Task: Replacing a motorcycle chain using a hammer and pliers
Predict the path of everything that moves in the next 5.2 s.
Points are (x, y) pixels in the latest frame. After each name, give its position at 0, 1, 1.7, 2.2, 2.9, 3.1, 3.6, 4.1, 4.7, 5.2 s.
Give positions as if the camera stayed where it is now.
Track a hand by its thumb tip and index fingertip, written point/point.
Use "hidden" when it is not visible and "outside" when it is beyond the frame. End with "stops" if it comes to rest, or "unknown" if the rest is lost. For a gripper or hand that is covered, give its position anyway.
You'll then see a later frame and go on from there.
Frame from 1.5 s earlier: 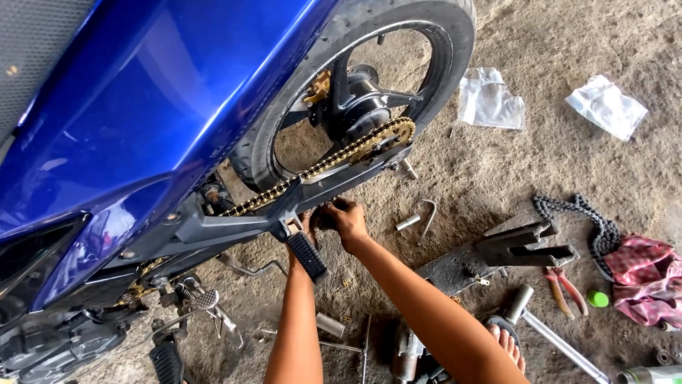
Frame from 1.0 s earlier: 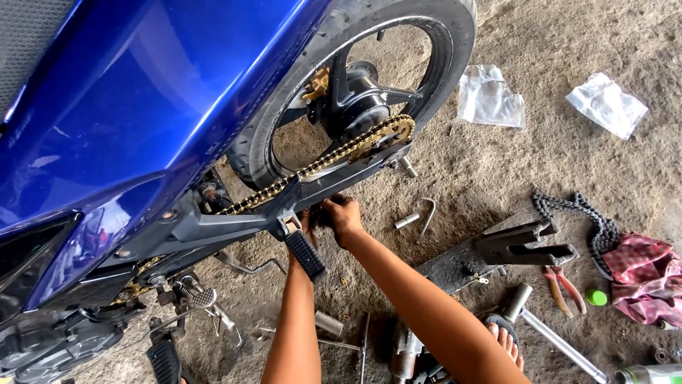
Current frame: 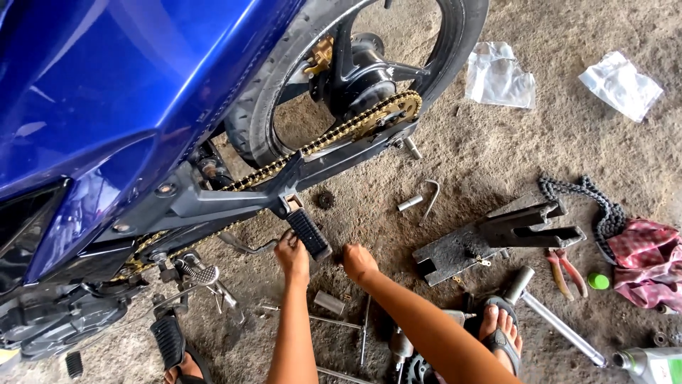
gold motorcycle chain: (277, 166) (273, 169) (274, 169) (273, 170) (272, 170) (263, 169) (266, 165) stops
left hand: (302, 241)/(307, 230) (313, 196)/(306, 195) (313, 190)/(306, 193) (317, 191)/(309, 197) (316, 194)/(311, 200) (310, 195)/(308, 196) (310, 197)/(304, 186) (311, 197)/(306, 186) (314, 197)/(303, 190) (314, 199)/(306, 195)
right hand: (341, 260)/(344, 260) (324, 189)/(326, 189) (323, 189)/(325, 192) (323, 188)/(326, 194) (331, 262)/(333, 263) (335, 288)/(340, 287) (340, 302)/(345, 301) (351, 287)/(354, 300) (344, 295)/(346, 291) (326, 195)/(326, 193)

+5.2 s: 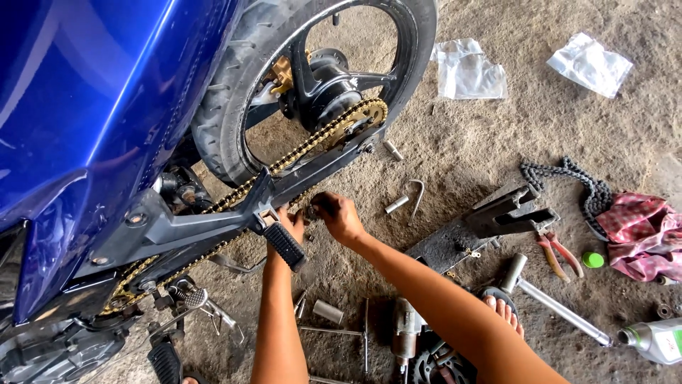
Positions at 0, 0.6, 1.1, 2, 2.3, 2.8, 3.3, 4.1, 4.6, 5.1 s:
pliers with worn blue and yellow handles: hidden hidden hidden (444, 350) (416, 338) (349, 309) (342, 233) (322, 232) stops
left hand: (301, 213)/(293, 210) (299, 207)/(288, 206) (301, 209)/(291, 209) (292, 214)/(290, 212) (292, 211)/(285, 205) (293, 212)/(284, 205) (296, 211)/(288, 203) (283, 212)/(298, 222) (295, 221)/(293, 216) (296, 224)/(290, 213)
right hand: (309, 208)/(309, 206) (308, 205)/(307, 195) (302, 200)/(308, 199) (487, 313)/(491, 314) (437, 352)/(440, 348) (378, 312)/(387, 317) (348, 257)/(343, 226) (326, 227)/(323, 239) (320, 226)/(321, 238) (322, 232)/(321, 243)

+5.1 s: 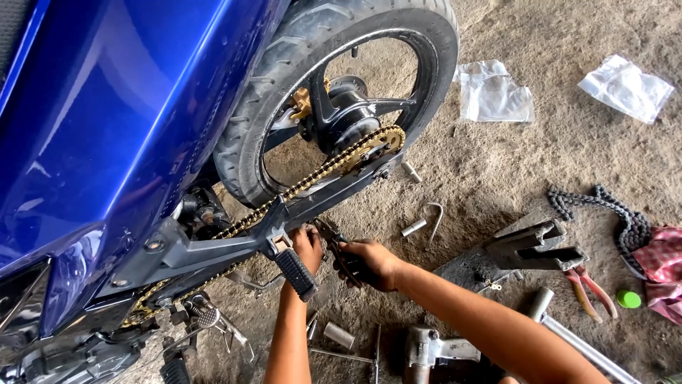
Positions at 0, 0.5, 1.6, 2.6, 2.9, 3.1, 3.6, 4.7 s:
gold motorcycle chain: (265, 208) (271, 223) stops
pliers with worn blue and yellow handles: (338, 246) (376, 284) (383, 292) stops
T-handle socket wrench: (344, 355) (344, 355) (346, 349) outside outside outside outside outside
left hand: (314, 235)/(309, 224) (272, 254)/(273, 241) (358, 345)/(359, 351) outside outside outside outside outside
right hand: (340, 247)/(338, 257) (372, 293)/(380, 292) (393, 337)/(389, 335) (279, 383)/outside outside outside outside outside

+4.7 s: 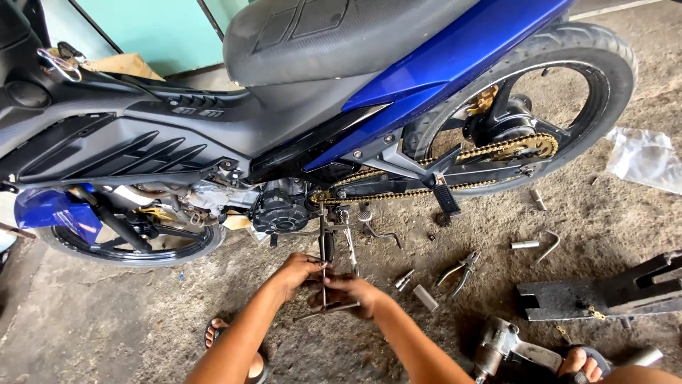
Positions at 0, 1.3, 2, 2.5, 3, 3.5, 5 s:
left hand: (317, 265)/(318, 267) (333, 265)/(327, 266) (328, 265)/(328, 269) (329, 262)/(330, 263) (326, 259)/(327, 261) (322, 258)/(323, 257) (327, 252)/(328, 251)
right hand: (328, 276)/(320, 282) (318, 309)/(337, 306) (330, 300)/(321, 299) (316, 319)/(328, 316) (341, 307)/(331, 315) (341, 311)/(333, 323) (337, 299)/(319, 303)

